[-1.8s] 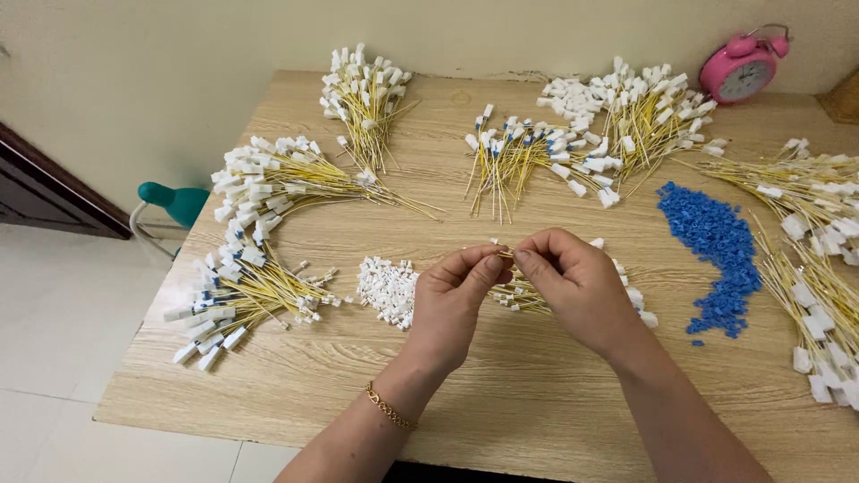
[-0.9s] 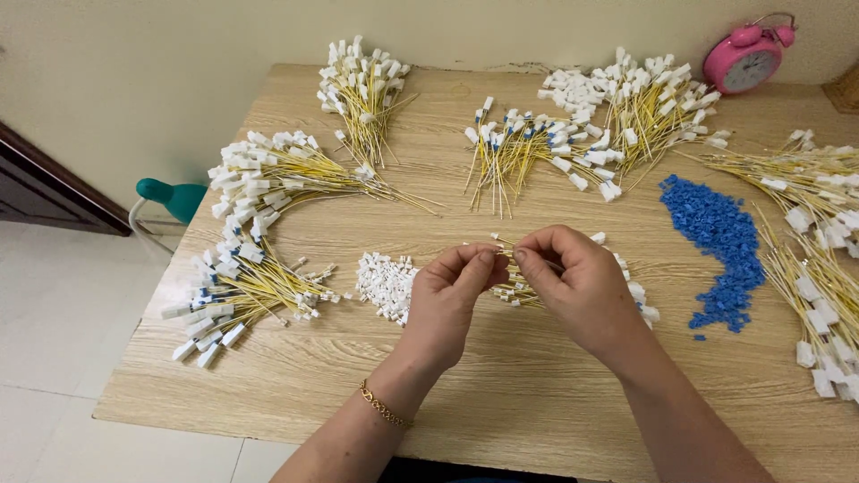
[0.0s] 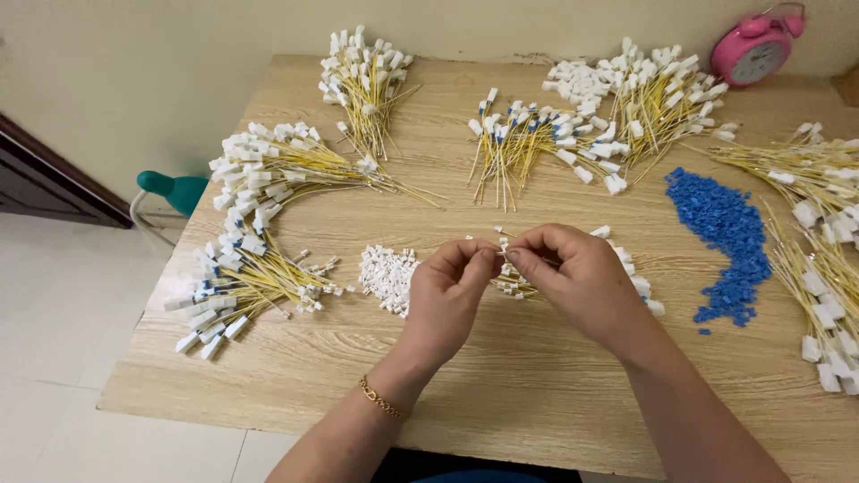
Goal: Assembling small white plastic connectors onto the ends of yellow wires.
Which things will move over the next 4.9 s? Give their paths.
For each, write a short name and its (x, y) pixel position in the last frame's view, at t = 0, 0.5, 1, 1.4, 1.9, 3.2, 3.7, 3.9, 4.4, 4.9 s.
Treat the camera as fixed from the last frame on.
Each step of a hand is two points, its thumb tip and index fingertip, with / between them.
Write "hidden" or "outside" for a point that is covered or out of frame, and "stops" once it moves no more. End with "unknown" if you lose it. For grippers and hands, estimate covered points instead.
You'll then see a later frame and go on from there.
yellow wire with white and blue plug: (507, 252) (517, 243) (522, 245) (527, 233) (530, 237) (537, 241) (541, 259) (570, 289) hidden hidden
small white connector: hidden hidden hidden (483, 209) (501, 229) (510, 234) hidden hidden hidden hidden
yellow wire with white and blue plug: hidden hidden hidden hidden hidden hidden hidden hidden (501, 146) (536, 178)
left hand: (486, 253)/(497, 255) (423, 248)/(420, 242) (417, 251)/(408, 251) (474, 206)/(486, 197) (488, 226)/(497, 221) (498, 233)/(506, 229) (509, 244)/(516, 240) (513, 252)/(510, 247) (506, 239)/(508, 229) (493, 212)/(469, 167)
right hand: (515, 256)/(513, 252) (506, 242)/(507, 246) (510, 246)/(510, 245) (521, 235)/(523, 236) (525, 237)/(526, 236) (523, 237)/(533, 236) (530, 241)/(536, 238) (569, 172)/(574, 174) (505, 141)/(497, 128) (565, 178)/(567, 160)

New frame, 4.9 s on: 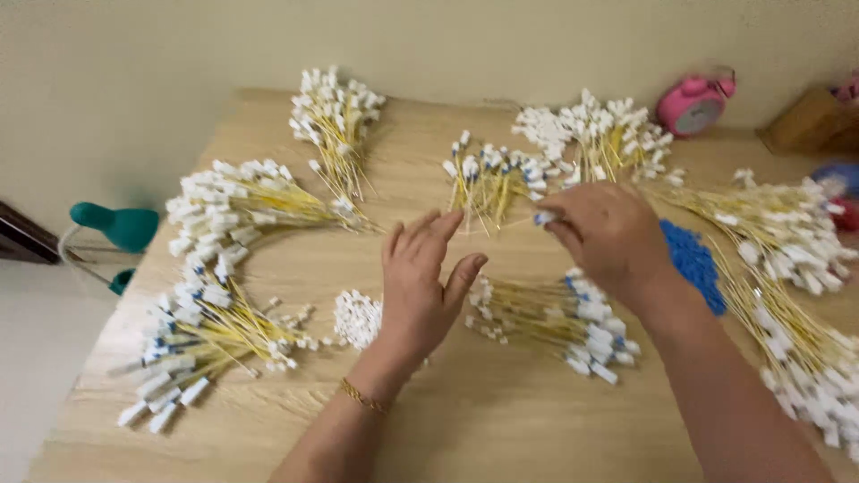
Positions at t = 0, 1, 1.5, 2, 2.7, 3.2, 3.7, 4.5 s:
yellow wire with white and blue plug: (521, 223) (519, 299) (504, 263) (499, 266) (500, 269) (523, 274) (512, 277) (510, 278)
left hand: (481, 258)/(458, 214) (495, 278)/(489, 276) (478, 270)/(489, 260) (476, 264)/(481, 264) (415, 310)/(407, 295) (421, 310)/(413, 306) (468, 268)/(475, 251) (465, 269)/(478, 258)
right hand: (548, 224)/(549, 207) (502, 273)/(497, 270) (517, 269)/(515, 269) (510, 273)/(510, 271) (505, 272)/(510, 273) (512, 275)/(515, 279) (512, 283)/(512, 286) (508, 282)/(511, 283)

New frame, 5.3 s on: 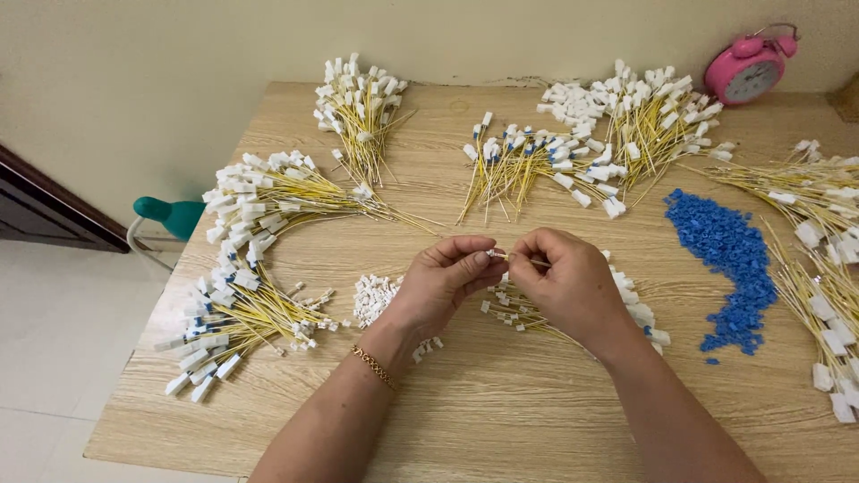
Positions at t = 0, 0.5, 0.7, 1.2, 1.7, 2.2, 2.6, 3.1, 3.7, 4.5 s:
yellow wire with white and blue plug: (521, 259) (524, 262) (524, 269) (572, 310) hidden hidden hidden hidden hidden hidden
yellow wire with white and blue plug: hidden hidden hidden (580, 194) (622, 172) (524, 258) (554, 244) (521, 275) (510, 252) (507, 255)
left hand: (478, 254)/(489, 245) (487, 262)/(494, 255) (495, 268)/(500, 264) (504, 271)/(509, 263) (486, 250)/(479, 220) (521, 267)/(522, 256) (491, 257)/(493, 261) (496, 262)/(495, 257) (484, 255)/(490, 245) (486, 259)/(491, 254)
right hand: (514, 262)/(519, 263) (509, 262)/(519, 259) (515, 266)/(522, 263) (581, 204)/(594, 202) (639, 188)/(646, 169) (537, 266)/(534, 249) (609, 253)/(608, 233) (508, 263)/(507, 252) (521, 257)/(523, 254) (518, 262)/(519, 261)

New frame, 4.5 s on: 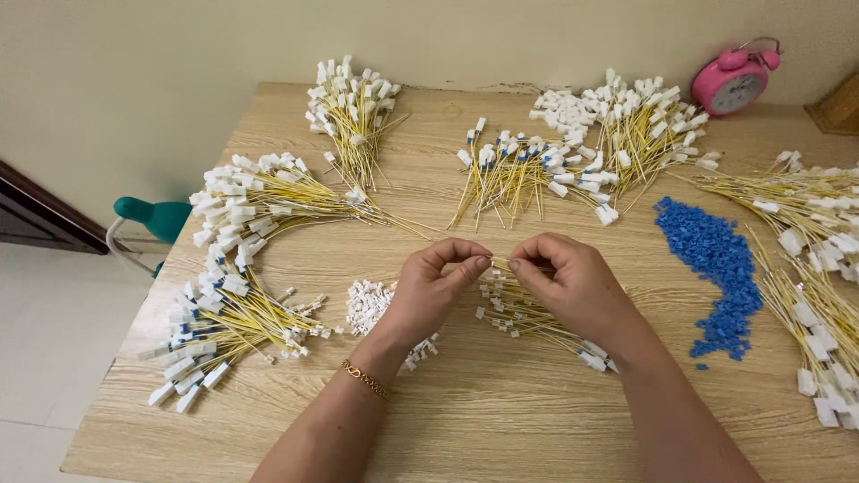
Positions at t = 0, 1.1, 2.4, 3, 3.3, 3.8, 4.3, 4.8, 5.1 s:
yellow wire with white and blue plug: (503, 259) (512, 256) (516, 258) (522, 263) (518, 266) (520, 266) (511, 264) (531, 290) (569, 322)
left hand: (483, 262)/(487, 257) (396, 276)/(388, 270) (474, 249)/(482, 240) (478, 255)/(489, 247) (479, 257)/(487, 249) (481, 259)/(490, 252) (492, 262)/(497, 260) (493, 260)/(502, 256) (507, 285)/(511, 277)
right hand: (515, 266)/(515, 265) (513, 258)/(517, 258) (512, 264)/(514, 266) (512, 263)/(515, 266) (511, 267)/(514, 270) (512, 268)/(517, 270) (505, 263)/(512, 264) (511, 258)/(516, 258) (598, 218)/(609, 216)

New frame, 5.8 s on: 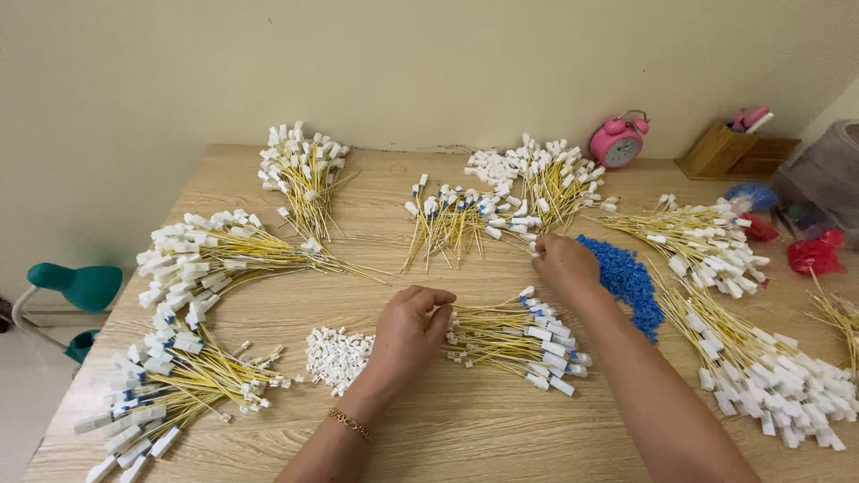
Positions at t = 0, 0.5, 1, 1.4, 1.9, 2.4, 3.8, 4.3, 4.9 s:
yellow wire with white and blue plug: (523, 243) (545, 240) (461, 292) (476, 273) (437, 287) (443, 285) (459, 289) (458, 296) (448, 301)
left hand: (447, 310)/(451, 299) (425, 275)/(421, 255) (453, 300)/(451, 291) (423, 285)/(422, 284) (428, 291)/(432, 287) (429, 294)/(432, 289) (330, 327)/(322, 323) (372, 293)/(369, 288) (417, 302)/(424, 293)
right hand: (536, 260)/(541, 252) (574, 255)/(576, 242) (466, 297)/(464, 268) (506, 278)/(514, 246) (445, 291)/(442, 284) (451, 289)/(449, 286) (453, 291)/(462, 295) (454, 300)/(456, 300) (448, 305)/(452, 307)

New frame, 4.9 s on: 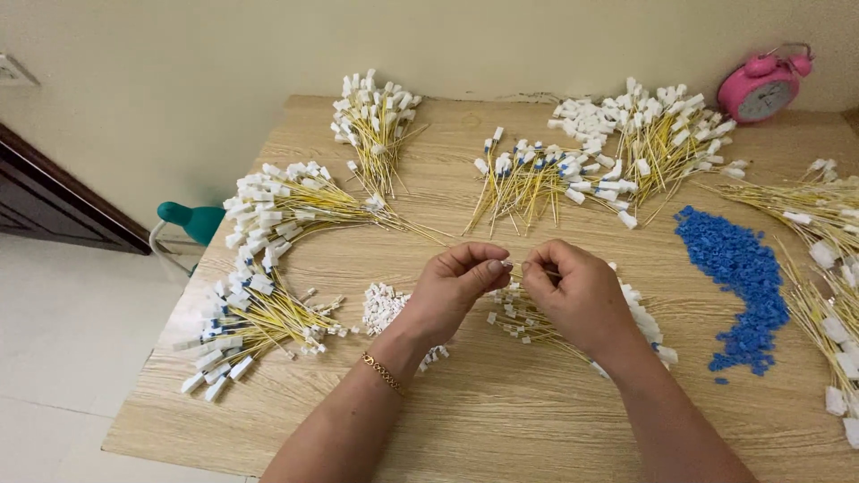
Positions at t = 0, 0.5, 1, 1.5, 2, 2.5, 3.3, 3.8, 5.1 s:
yellow wire with white and blue plug: (529, 267) (533, 268) (530, 269) (573, 321) hidden hidden hidden hidden hidden
yellow wire with white and blue plug: hidden hidden hidden hidden (660, 191) (531, 258) (532, 287) (518, 257) (518, 263)
left hand: (494, 265)/(502, 256) (492, 264)/(500, 256) (501, 267)/(508, 260) (515, 276)/(522, 261) (499, 265)/(504, 244) (530, 266)/(527, 235) (505, 266)/(502, 264) (497, 261)/(510, 252) (502, 262)/(506, 261)
right hand: (528, 272)/(532, 274) (529, 273)/(534, 273) (520, 270)/(528, 270) (623, 212)/(632, 216) (679, 208)/(693, 201) (547, 264)/(547, 248) (518, 270)/(520, 254) (529, 263)/(530, 262) (529, 267)/(532, 272)

